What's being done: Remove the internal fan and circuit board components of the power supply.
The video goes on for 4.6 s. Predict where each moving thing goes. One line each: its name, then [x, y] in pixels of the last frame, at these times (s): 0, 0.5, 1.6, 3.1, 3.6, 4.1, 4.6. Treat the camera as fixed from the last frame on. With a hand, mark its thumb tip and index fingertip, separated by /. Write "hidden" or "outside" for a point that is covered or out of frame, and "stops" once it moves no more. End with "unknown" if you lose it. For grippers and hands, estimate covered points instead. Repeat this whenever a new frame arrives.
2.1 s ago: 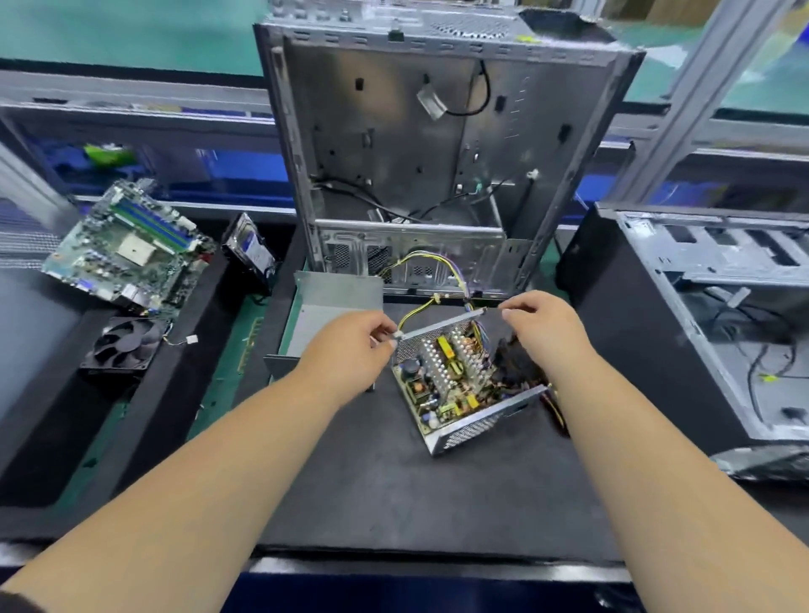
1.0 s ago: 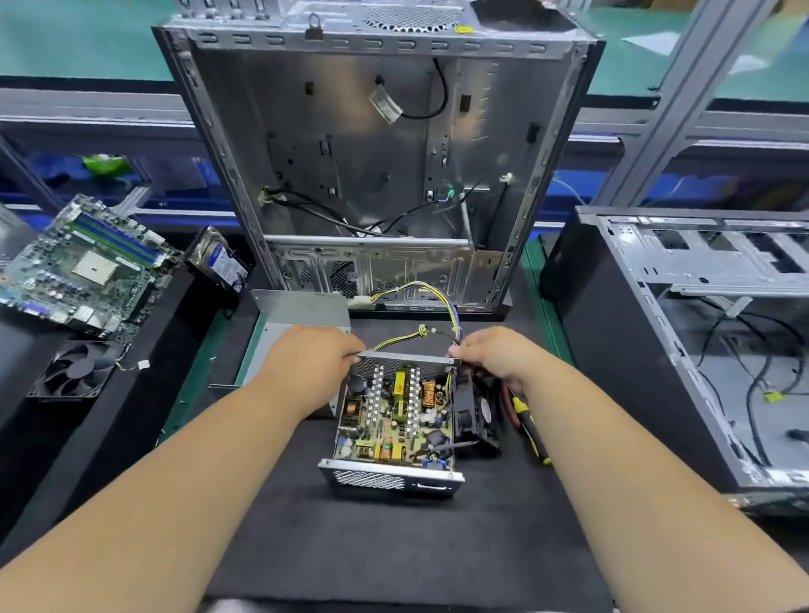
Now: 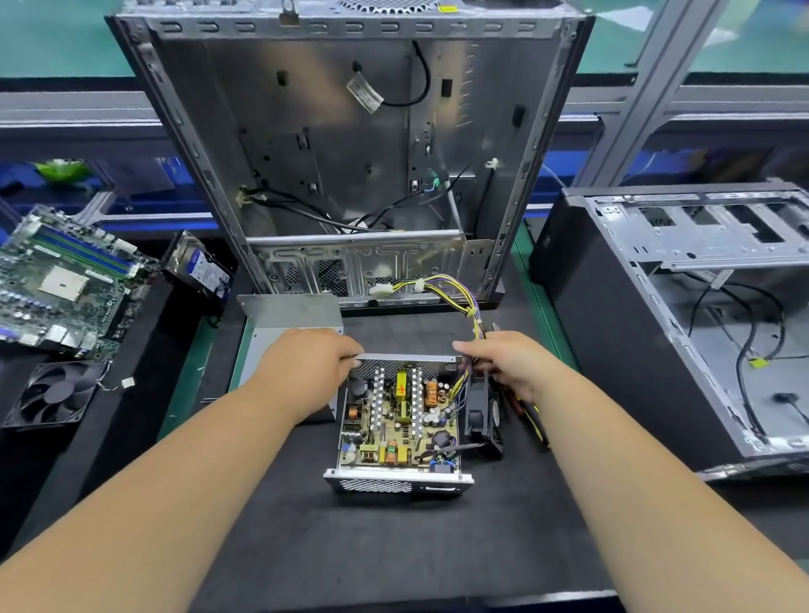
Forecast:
open power supply with circuit board: [399, 423] [399, 427] [418, 449] stops
small black power supply fan: [482, 412] [482, 412] [482, 412] [484, 398] [384, 418] [395, 394] [395, 415]
red-handled cutting pliers: [516, 404] hidden [514, 364] [603, 418] [523, 456] [493, 469] [467, 491]
left hand: [355, 348]/[349, 363] [353, 350]/[353, 364] [396, 388]/[405, 377] [489, 432]/[486, 345] [388, 455]/[390, 357] [420, 417]/[393, 338] [402, 449]/[412, 358]
right hand: [452, 349]/[460, 359] [470, 366]/[476, 372] [495, 384]/[534, 369] [598, 392]/[606, 397] [527, 454]/[501, 421] [520, 485]/[526, 438] [505, 505]/[483, 444]

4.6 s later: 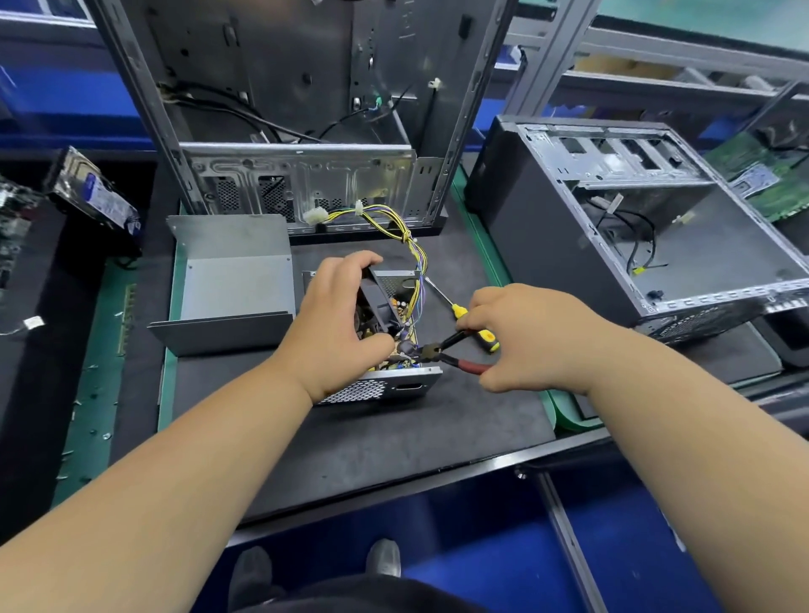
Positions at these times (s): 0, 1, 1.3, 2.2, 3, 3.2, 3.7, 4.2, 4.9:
red-handled cutting pliers: [453, 351] [450, 356] [444, 355] [457, 344] [473, 343] [482, 347] [480, 357] [457, 360] [440, 360]
left hand: [381, 339]/[382, 260] [385, 343]/[385, 263] [385, 343]/[387, 264] [380, 334]/[376, 254] [411, 314]/[406, 312] [437, 353]/[416, 335] [416, 350]/[400, 333] [402, 345]/[399, 334] [385, 301]/[364, 262]
right hand: [473, 374]/[449, 333] [477, 374]/[446, 338] [469, 368]/[453, 338] [479, 355]/[458, 321] [492, 360]/[480, 328] [500, 365]/[487, 332] [499, 375]/[478, 336] [477, 379]/[455, 337] [460, 379]/[441, 340]

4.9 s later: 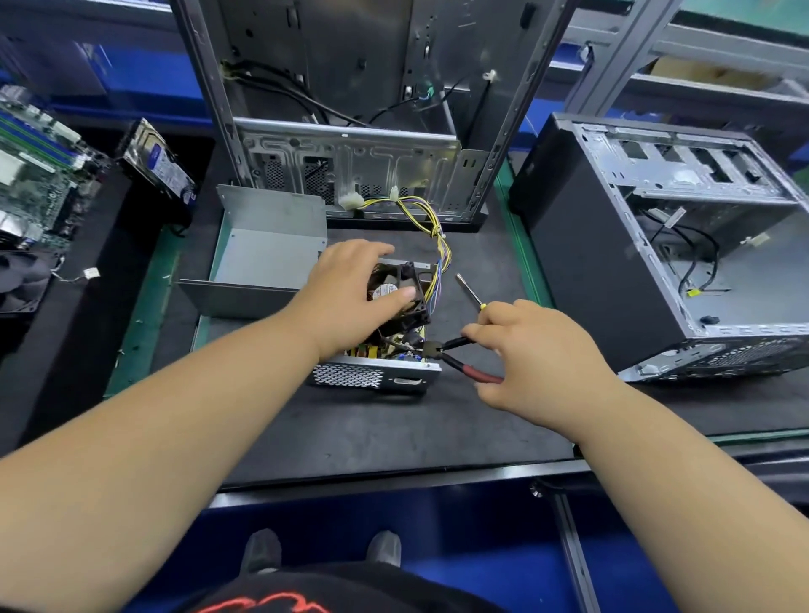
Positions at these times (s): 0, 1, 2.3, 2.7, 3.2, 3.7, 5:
red-handled cutting pliers: [456, 356] [463, 356] [465, 354] [500, 291] [480, 322] [451, 352] [521, 298]
left hand: [408, 291]/[392, 250] [401, 338]/[389, 262] stops
right hand: [474, 378]/[460, 337] [475, 377]/[465, 336] [483, 379]/[469, 342] [492, 311]/[509, 293] [487, 346]/[489, 315] [457, 370]/[460, 336] [508, 306]/[529, 298]

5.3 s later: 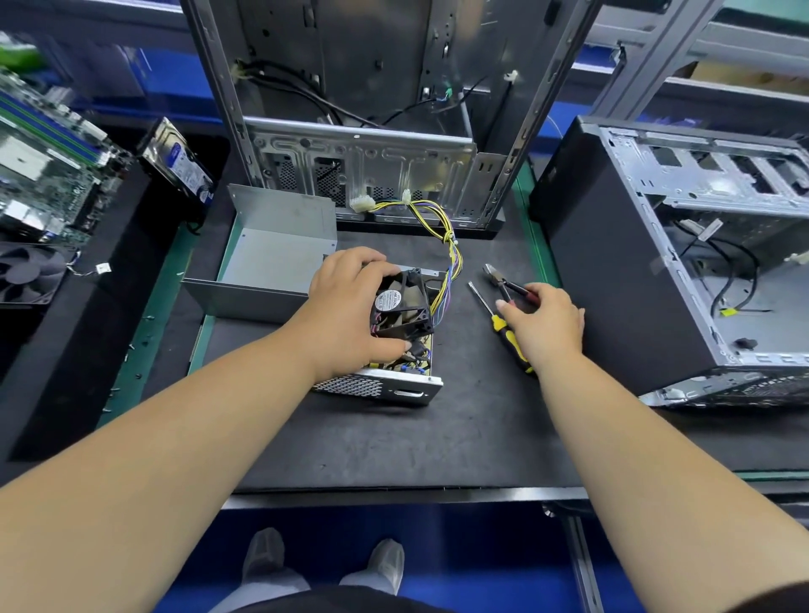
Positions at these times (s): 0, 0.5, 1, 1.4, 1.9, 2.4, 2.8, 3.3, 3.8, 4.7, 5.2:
small black power supply fan: [399, 303] [398, 304] [395, 301] [394, 300] [385, 288] [386, 289] [386, 288] [382, 276] [399, 255] [395, 286] [384, 293]
left hand: [405, 344]/[396, 265] [404, 342]/[394, 264] [403, 342]/[393, 266] [399, 343]/[390, 264] [401, 331]/[375, 255] [404, 331]/[377, 254] [402, 331]/[377, 255] [404, 319]/[370, 239] [430, 303]/[391, 221] [431, 309]/[379, 245] [393, 258]/[393, 246]
right hand: [499, 298]/[521, 288] [426, 352]/[411, 343] [417, 353]/[413, 343] [411, 347]/[428, 343] [431, 366]/[403, 355] [423, 357]/[400, 343] [420, 372]/[405, 348] [421, 364]/[397, 346] [425, 372]/[408, 342] [438, 351]/[441, 348] [419, 267]/[422, 259]

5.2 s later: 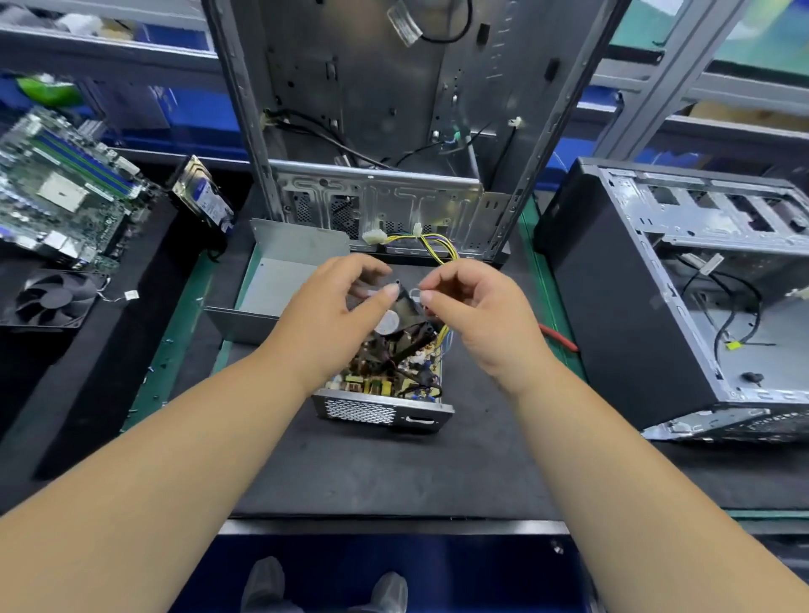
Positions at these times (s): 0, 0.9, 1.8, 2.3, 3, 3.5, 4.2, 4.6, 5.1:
small black power supply fan: [396, 325] [396, 325] [396, 325] [381, 318] [443, 291] [447, 296] stops
left hand: [395, 289]/[396, 277] outside [213, 304]/[224, 284] [381, 361]/[375, 271] [445, 328]/[444, 244] [418, 333]/[420, 312] [427, 375]/[426, 366] [428, 377]/[420, 366] [424, 373]/[419, 366]
right hand: [420, 297]/[422, 290] outside [311, 258]/[298, 265] [436, 380]/[439, 377] [432, 384]/[418, 378] [424, 406]/[428, 395] stops

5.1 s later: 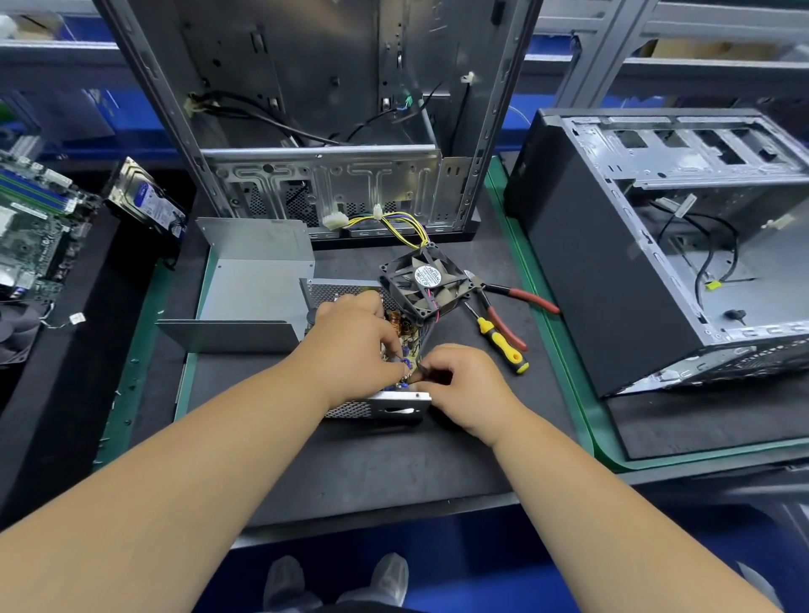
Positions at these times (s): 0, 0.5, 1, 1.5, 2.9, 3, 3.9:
small black power supply fan: [426, 279] [426, 279] [419, 271] [415, 264] [188, 234] [202, 242] [249, 292]
red-handled cutting pliers: [504, 303] [504, 303] [504, 303] hidden hidden hidden [472, 291]
left hand: [410, 360]/[403, 353] [404, 359]/[394, 358] [409, 364]/[400, 355] [378, 295]/[365, 265] [223, 244]/[171, 196] [220, 263]/[191, 208] [270, 271]/[203, 253]
right hand: [414, 389]/[413, 386] [409, 383]/[416, 381] [427, 347]/[435, 348] [432, 245]/[433, 239] [245, 178]/[226, 176] [303, 204]/[296, 220] [490, 292]/[495, 282]

